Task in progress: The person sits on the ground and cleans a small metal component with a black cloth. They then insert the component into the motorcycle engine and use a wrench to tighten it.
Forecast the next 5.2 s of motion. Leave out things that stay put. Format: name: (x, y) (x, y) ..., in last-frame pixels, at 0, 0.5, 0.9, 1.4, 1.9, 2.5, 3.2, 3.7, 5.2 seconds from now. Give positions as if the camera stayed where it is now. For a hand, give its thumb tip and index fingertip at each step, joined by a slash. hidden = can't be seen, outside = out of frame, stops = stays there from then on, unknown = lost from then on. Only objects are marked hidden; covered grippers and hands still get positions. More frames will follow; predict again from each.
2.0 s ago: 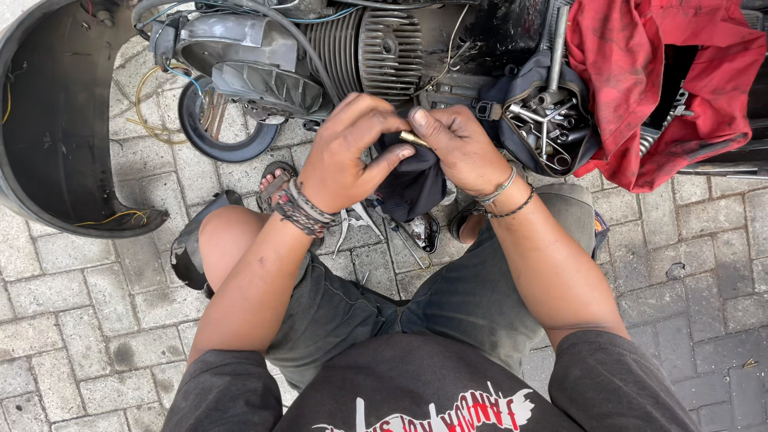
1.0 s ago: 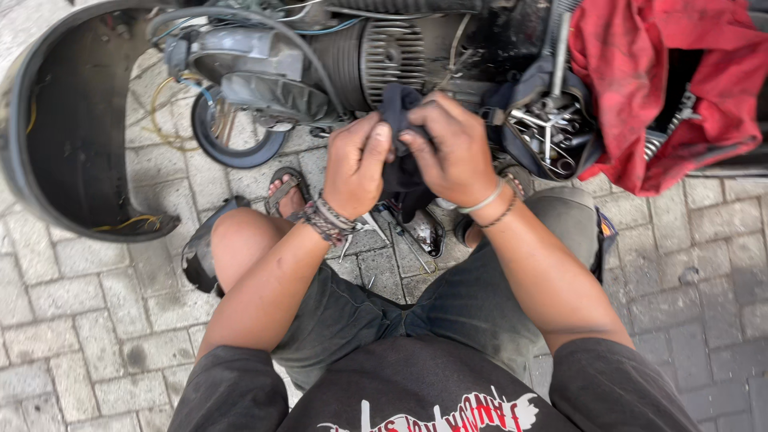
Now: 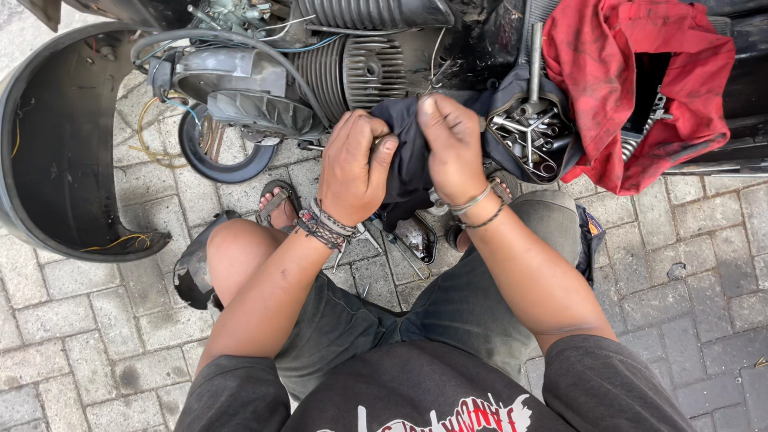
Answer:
small brass carburetor jet: hidden (394, 135) (383, 136) (386, 137) (329, 125) (333, 156) (350, 161) (342, 145) hidden
black cloth: (408, 156) (420, 150) (415, 161) (417, 162) (393, 169) (385, 196) stops
left hand: (389, 135)/(388, 143) (386, 144)/(379, 143) (367, 139)/(374, 142) (363, 129)/(383, 145) (315, 129)/(316, 130) (330, 155)/(329, 149) (341, 159)/(339, 155) (315, 125)/(321, 133) (201, 61)/(208, 52)
right hand: (429, 104)/(423, 132) (444, 98)/(430, 117) (419, 119)/(419, 138) (412, 126)/(411, 131) (381, 153)/(386, 164) (356, 164)/(350, 153) (357, 164)/(361, 159) (346, 145)/(335, 131) (206, 8)/(196, 3)

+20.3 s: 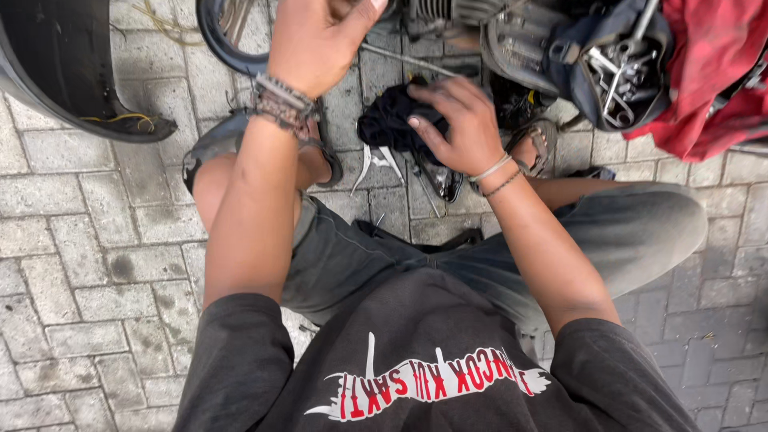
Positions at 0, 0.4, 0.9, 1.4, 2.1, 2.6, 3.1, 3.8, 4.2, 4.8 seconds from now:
black cloth: (398, 118) (438, 113) (436, 137) (395, 124) (354, 118) (357, 124) (350, 135) (354, 132) (348, 127) (358, 142)
screwdriver with cream and blue handle: (419, 178) (419, 178) (419, 178) (419, 178) (419, 178) (419, 178) (419, 178) (419, 178) (396, 134) outside
left hand: outside/(373, 9) (402, 127)/(397, 119) (439, 126)/(444, 117) (379, 79)/(358, 82) (375, 137)/(365, 141) (375, 138)/(363, 136) (386, 153)/(376, 142) (376, 176)/(367, 163) (379, 154)/(369, 137) outside
right hand: (414, 117)/(412, 95) (451, 142)/(459, 124) (455, 136)/(447, 123) (451, 136)/(438, 119) (407, 161)/(410, 157) (404, 157)/(397, 143) (407, 162)/(406, 140) (395, 154)/(395, 141) (395, 145)/(387, 129) (411, 42)/(394, 27)

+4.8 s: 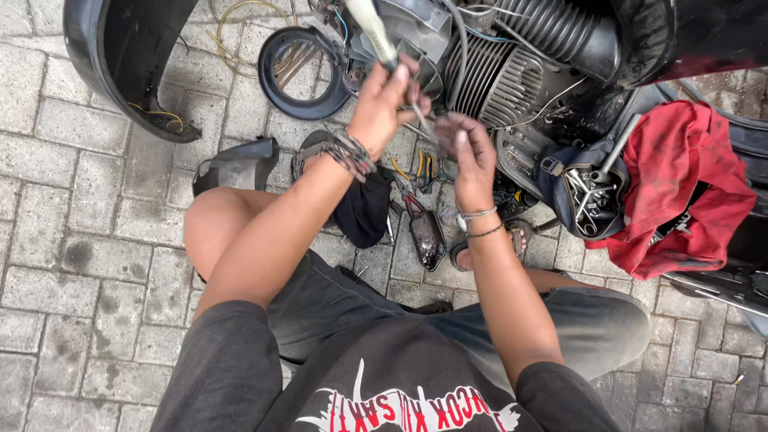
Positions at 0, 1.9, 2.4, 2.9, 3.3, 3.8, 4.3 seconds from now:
screwdriver with cream and blue handle: (385, 53) outside outside outside outside outside outside
left hand: (406, 73)/(418, 73) outside outside outside outside outside outside

